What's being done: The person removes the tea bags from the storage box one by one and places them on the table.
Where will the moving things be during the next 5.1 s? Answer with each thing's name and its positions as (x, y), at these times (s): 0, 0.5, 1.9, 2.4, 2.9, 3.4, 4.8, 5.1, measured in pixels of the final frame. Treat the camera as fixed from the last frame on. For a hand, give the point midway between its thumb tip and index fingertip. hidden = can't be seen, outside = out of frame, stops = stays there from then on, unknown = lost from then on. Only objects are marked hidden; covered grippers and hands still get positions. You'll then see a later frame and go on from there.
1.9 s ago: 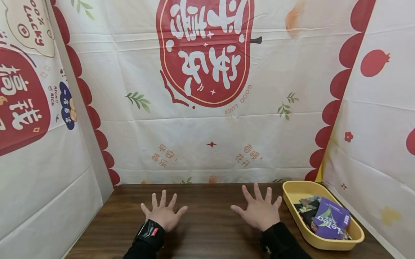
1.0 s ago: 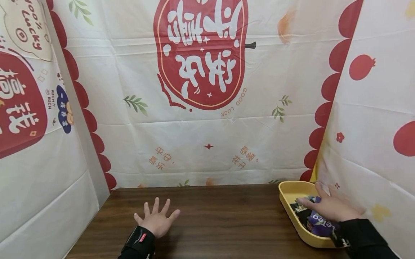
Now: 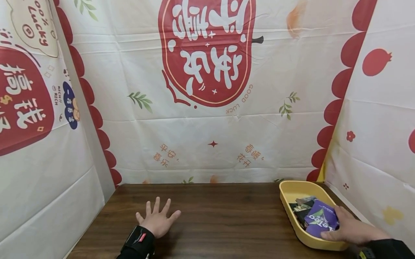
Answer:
yellow plastic storage box: (313, 214) (288, 217) (269, 218) stops
purple LeTea packet: (322, 219) (322, 219) (281, 223) (284, 221) (235, 192) (181, 187) (130, 189) (133, 193)
right hand: (334, 219) (310, 222) (297, 227) (299, 225) (295, 230) stops

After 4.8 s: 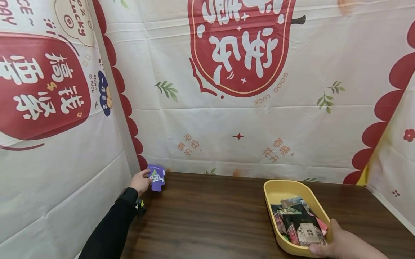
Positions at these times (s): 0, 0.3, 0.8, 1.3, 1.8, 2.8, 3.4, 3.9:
purple LeTea packet: (156, 177) (158, 181) (162, 180) stops
green and black tea bag: (290, 211) (290, 211) (290, 211) (290, 211) (290, 211) hidden (304, 208) (285, 196)
left hand: (157, 175) (156, 180) (166, 175) (222, 162) (293, 185) (311, 210) (308, 205) (289, 188)

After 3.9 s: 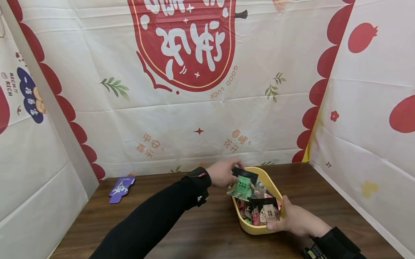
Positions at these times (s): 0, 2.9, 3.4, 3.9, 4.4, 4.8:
green and black tea bag: (243, 183) hidden (143, 185) stops

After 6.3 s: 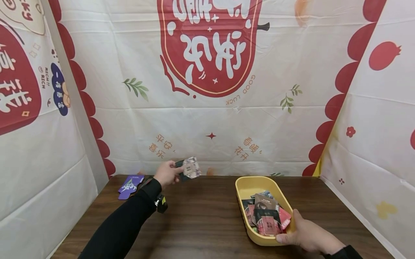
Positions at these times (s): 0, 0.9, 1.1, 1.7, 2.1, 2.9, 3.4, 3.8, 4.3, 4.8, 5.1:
beige and black tea bag: (189, 168) (173, 182) stops
red and black tea bag: (267, 222) (267, 222) (267, 222) (267, 222) (267, 222) (269, 227) (266, 225) (257, 219) (244, 185) (210, 164) (200, 171)
left hand: (186, 170) (171, 184) (172, 184) (197, 174) (271, 198) (285, 228) (276, 224) (266, 211) (247, 187) (214, 171) (203, 176)

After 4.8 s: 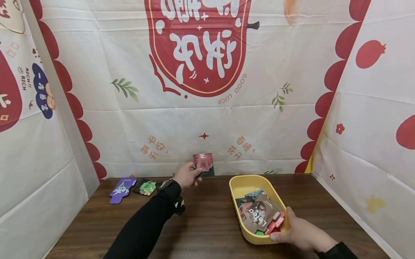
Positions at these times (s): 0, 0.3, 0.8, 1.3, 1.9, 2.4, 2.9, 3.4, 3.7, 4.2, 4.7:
red and black tea bag: (204, 164) (193, 172) (188, 181) (190, 184) (197, 186) (189, 184) stops
brown LeTea packet: (259, 214) (259, 214) (259, 214) (259, 214) (259, 214) (259, 214) (266, 212) (270, 212) (269, 209) (245, 183) (228, 179)
left hand: (207, 171) (197, 177) (195, 183) (191, 185) (206, 181) (253, 191) (266, 208) (267, 214) (268, 214) (251, 193) (234, 188)

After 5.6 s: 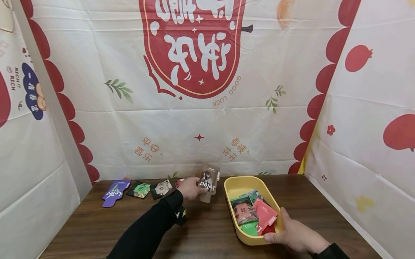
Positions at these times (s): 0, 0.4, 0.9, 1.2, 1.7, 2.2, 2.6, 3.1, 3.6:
brown LeTea packet: (208, 181) (208, 190) (211, 193) stops
pink and black tea bag: (244, 212) (244, 212) (244, 212) (244, 212) (244, 212) (251, 215) (253, 213) (239, 192) (217, 181)
left hand: (212, 190) (210, 193) (206, 190) (210, 188) (258, 200) (263, 210) (260, 207) (238, 185) (215, 186)

